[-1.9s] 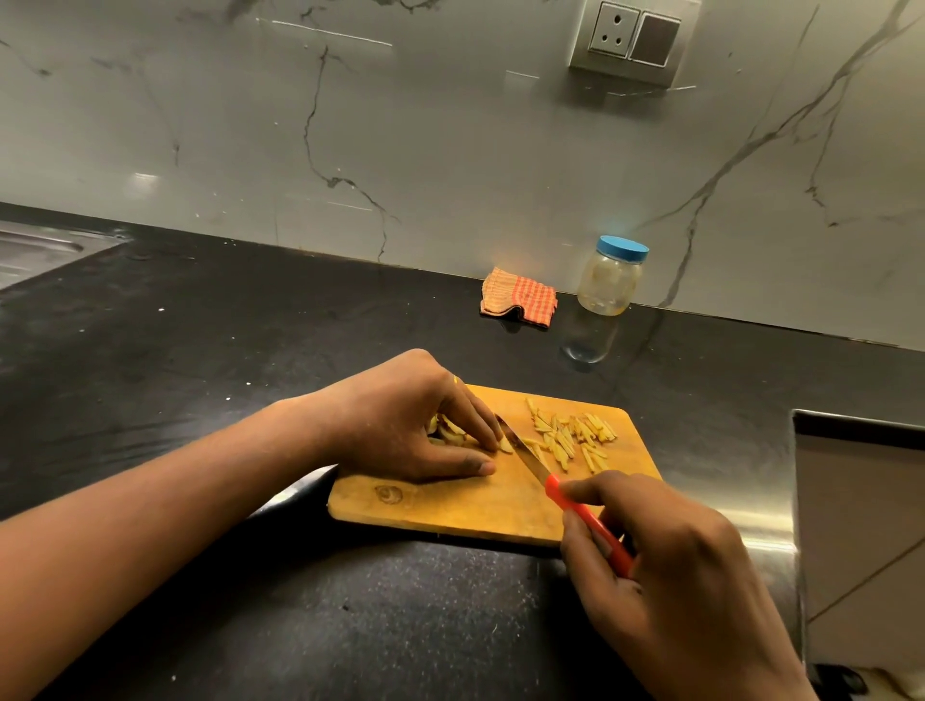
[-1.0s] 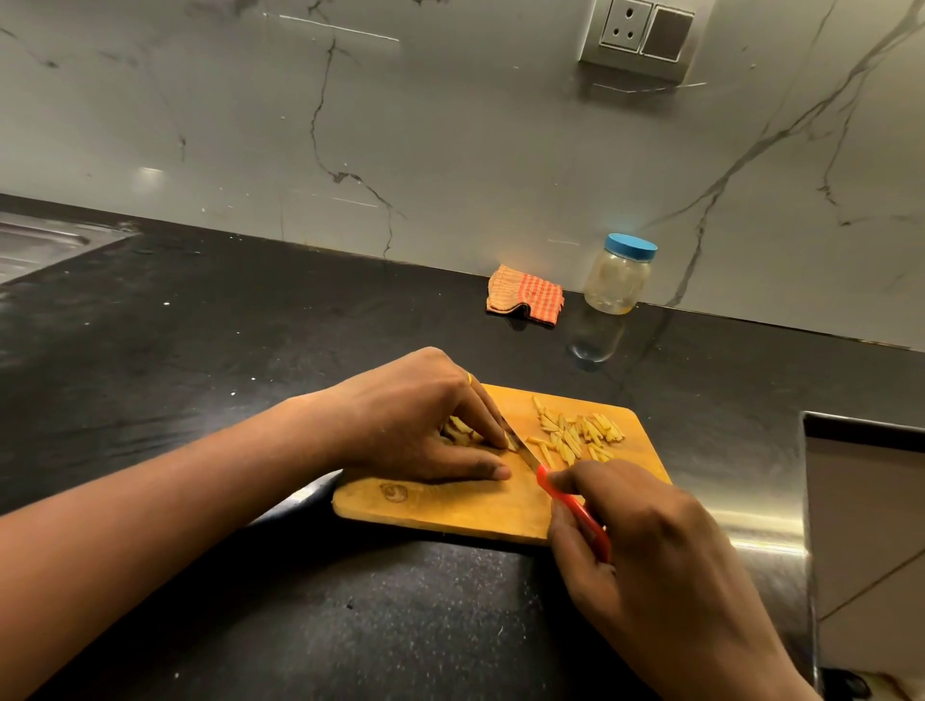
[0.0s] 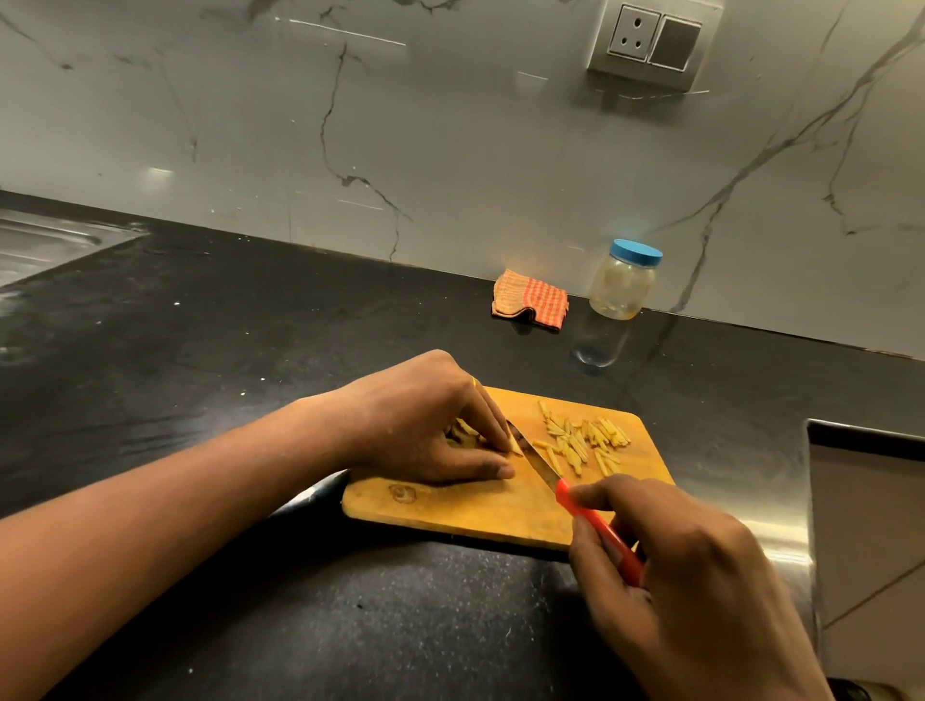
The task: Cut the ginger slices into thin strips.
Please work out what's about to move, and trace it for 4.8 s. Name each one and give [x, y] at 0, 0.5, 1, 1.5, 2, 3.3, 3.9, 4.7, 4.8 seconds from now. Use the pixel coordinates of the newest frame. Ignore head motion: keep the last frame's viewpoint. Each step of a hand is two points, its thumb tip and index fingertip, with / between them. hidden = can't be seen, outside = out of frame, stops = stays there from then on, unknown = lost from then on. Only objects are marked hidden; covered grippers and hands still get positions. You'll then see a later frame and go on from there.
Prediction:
red-handled knife: [565, 494] [556, 489] [586, 508] [568, 494] [559, 494] [565, 491] [601, 483] [592, 488] [589, 488]
ginger slice: hidden hidden hidden hidden hidden [466, 420] [467, 421] [526, 428] [520, 425]
left hand: [518, 461]/[523, 448] [517, 463]/[521, 447] [515, 465]/[516, 446] [515, 471]/[518, 445] [514, 475]/[518, 447] [493, 451]/[503, 417] [484, 434]/[481, 414] [538, 432]/[548, 414] [534, 428]/[540, 407]
right hand: [562, 543]/[557, 512] [550, 534]/[547, 511] [592, 550]/[582, 525] [572, 523]/[559, 502] [558, 534]/[548, 510] [565, 536]/[555, 506] [601, 517]/[598, 495] [586, 522]/[583, 496] [581, 524]/[581, 498]

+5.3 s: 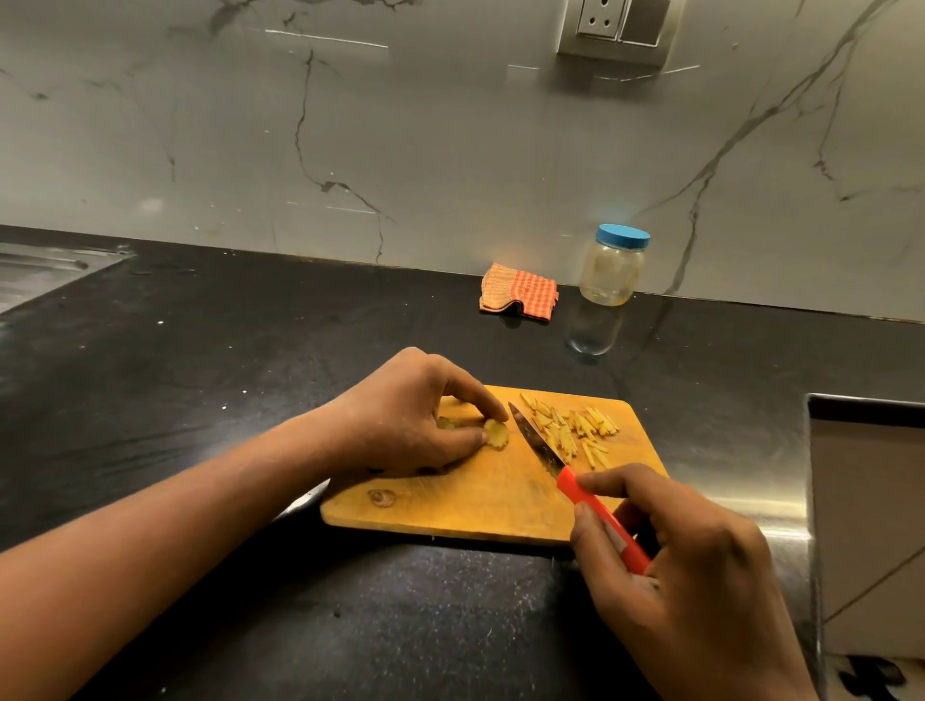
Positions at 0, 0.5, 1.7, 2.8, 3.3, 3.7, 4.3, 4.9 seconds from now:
red-handled knife: [569, 483] [569, 484] [572, 486] [560, 482] [580, 502] [574, 478] [557, 479] [558, 490]
ginger slice: [496, 434] [507, 438] stops
left hand: [490, 431]/[512, 415] [513, 439]/[515, 425] stops
right hand: [567, 524]/[564, 495] [563, 526]/[560, 497] [570, 522]/[566, 495] [561, 523]/[551, 494] [587, 551]/[568, 522] [579, 530]/[560, 505] [558, 525]/[548, 502] [564, 538]/[550, 510]

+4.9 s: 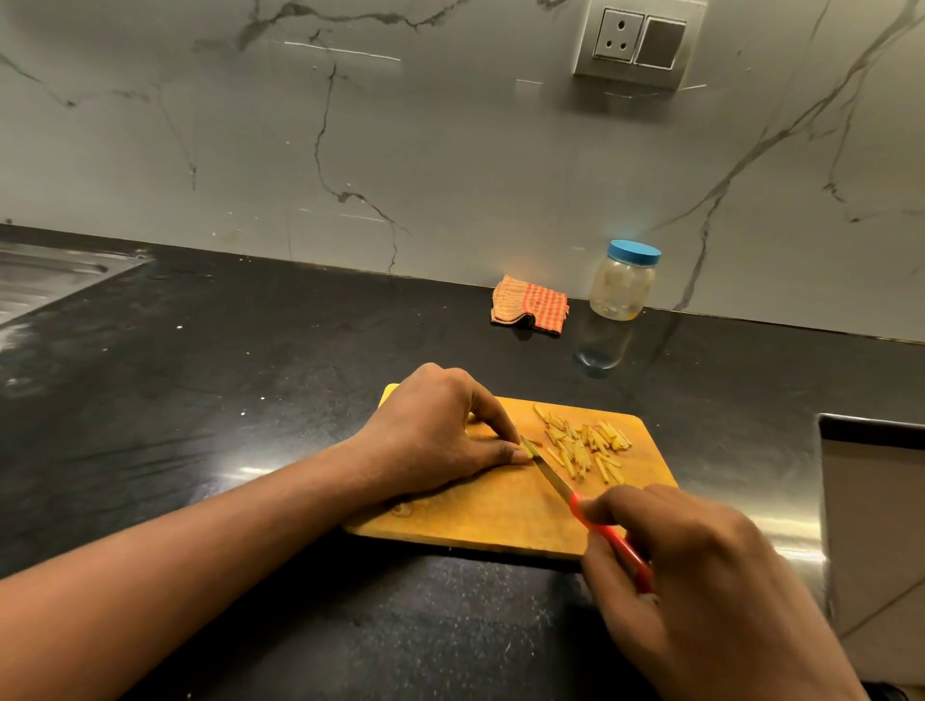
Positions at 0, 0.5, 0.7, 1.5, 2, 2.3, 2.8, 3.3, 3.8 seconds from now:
red-handled knife: [577, 506] [588, 496] [581, 495] [569, 495] [579, 496] [577, 496] [558, 486] [599, 511] [576, 498]
right hand: [584, 555]/[569, 526] [597, 540]/[582, 514] [588, 546]/[574, 519] [577, 544]/[564, 521] [584, 551]/[570, 525] [578, 551]/[564, 526] [562, 523]/[548, 502] [611, 567]/[595, 542] [574, 550]/[564, 524]

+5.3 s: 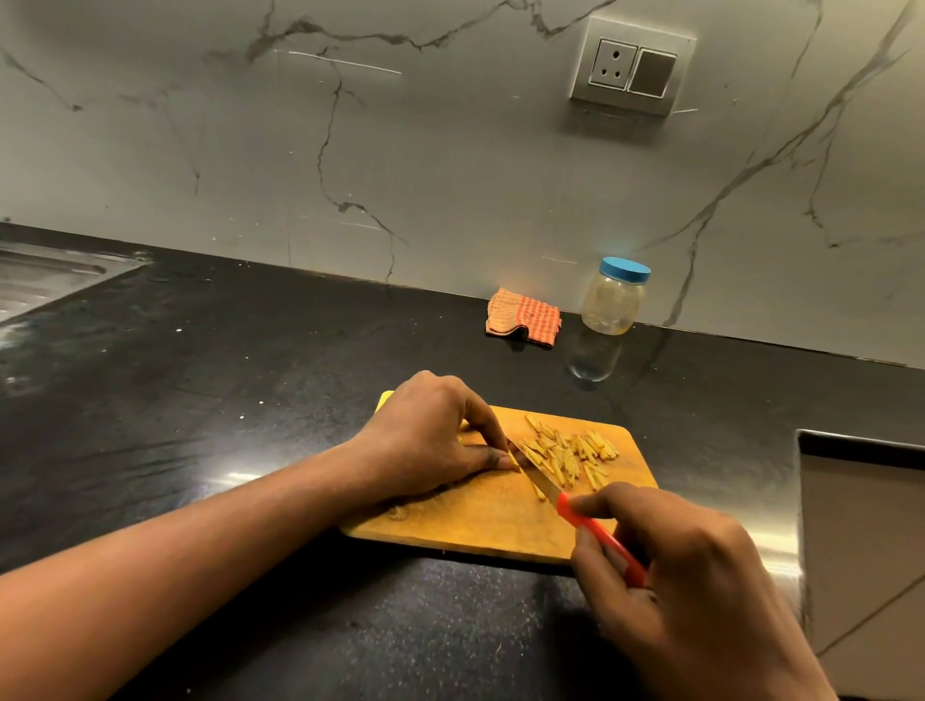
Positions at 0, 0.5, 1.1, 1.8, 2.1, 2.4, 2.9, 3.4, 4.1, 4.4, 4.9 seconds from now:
red-handled knife: [567, 506] [558, 503] [539, 483] [584, 505] [565, 500] [562, 501] [555, 503] [543, 503] [549, 497] [545, 500] [537, 501]
ginger slice: [515, 458] [517, 460] [517, 462] [511, 461] [513, 459] [512, 459] [511, 459] [506, 459] [496, 453] [500, 462] [498, 461]
left hand: [516, 457]/[516, 446] [514, 456]/[510, 445] [515, 457]/[514, 450] [512, 456]/[509, 448] [513, 456]/[513, 448] [511, 457]/[513, 445] [506, 456]/[513, 444] [500, 454]/[508, 445] [490, 450]/[494, 446] [500, 457]/[500, 455] [494, 453]/[500, 449]
right hand: [568, 550]/[558, 526] [562, 543]/[551, 523] [524, 495]/[518, 476] [595, 540]/[574, 515] [567, 537]/[552, 512] [563, 542]/[547, 514] [555, 546]/[538, 517] [545, 543]/[529, 517] [554, 538]/[539, 507] [540, 538]/[527, 509] [534, 542]/[521, 509]

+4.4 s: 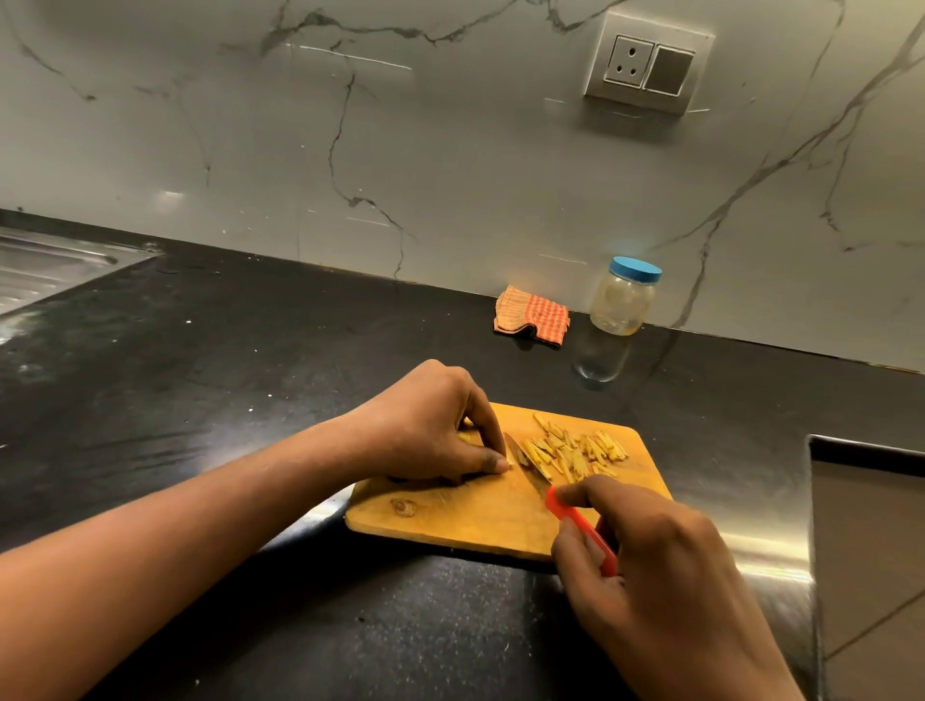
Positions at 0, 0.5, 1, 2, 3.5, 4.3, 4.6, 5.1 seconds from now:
red-handled knife: [555, 500] [548, 501] [541, 497] [540, 498] [540, 520] [579, 509] [584, 509] [586, 515]
ginger slice: hidden hidden hidden hidden [465, 449] [471, 460] [501, 457] [518, 468]
left hand: [509, 456]/[509, 454] [503, 452]/[509, 448] [505, 453]/[509, 450] [520, 465]/[511, 456] [465, 477]/[476, 442] [482, 457]/[487, 432] [514, 467]/[525, 427] [523, 469]/[521, 456]
right hand: [549, 538]/[537, 509] [544, 542]/[531, 508] [533, 545]/[529, 516] [530, 542]/[525, 516] [541, 566]/[526, 524] [580, 556]/[565, 520] [583, 554]/[569, 516] [581, 562]/[569, 522]

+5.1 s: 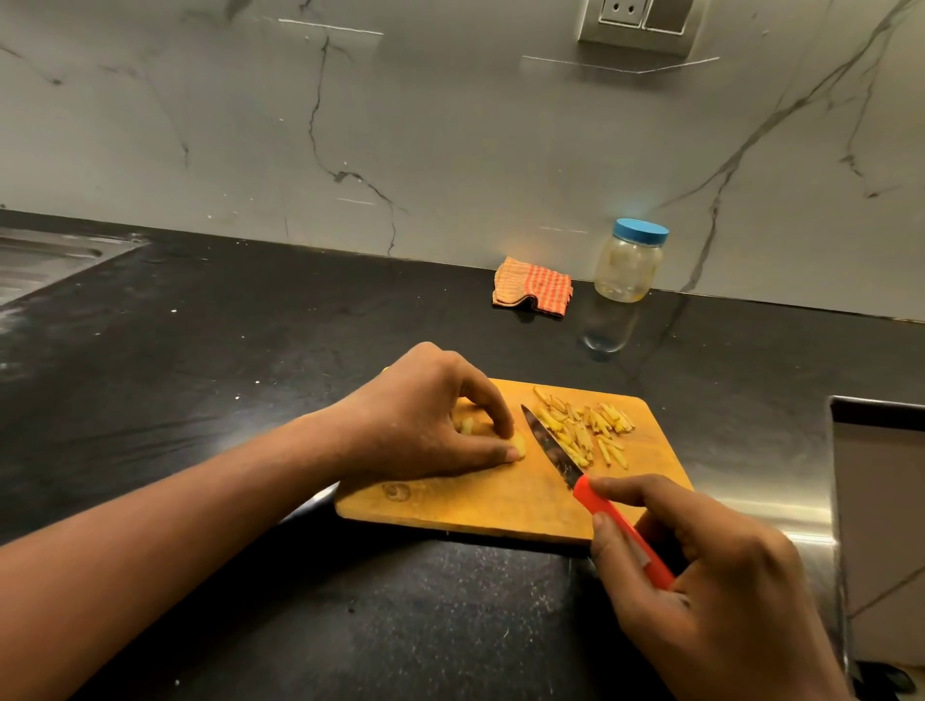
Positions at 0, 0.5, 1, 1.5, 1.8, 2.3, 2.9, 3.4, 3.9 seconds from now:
red-handled knife: [587, 491] [576, 496] [573, 499] [553, 483] [553, 488] [568, 502] [577, 482] [566, 494] [552, 490]
right hand: [582, 541]/[569, 500] [576, 548]/[560, 502] [572, 558]/[558, 510] [553, 530]/[541, 497] [549, 543]/[539, 503] [572, 560]/[553, 519] [577, 532]/[558, 490] [568, 557]/[553, 513] [539, 550]/[540, 511]

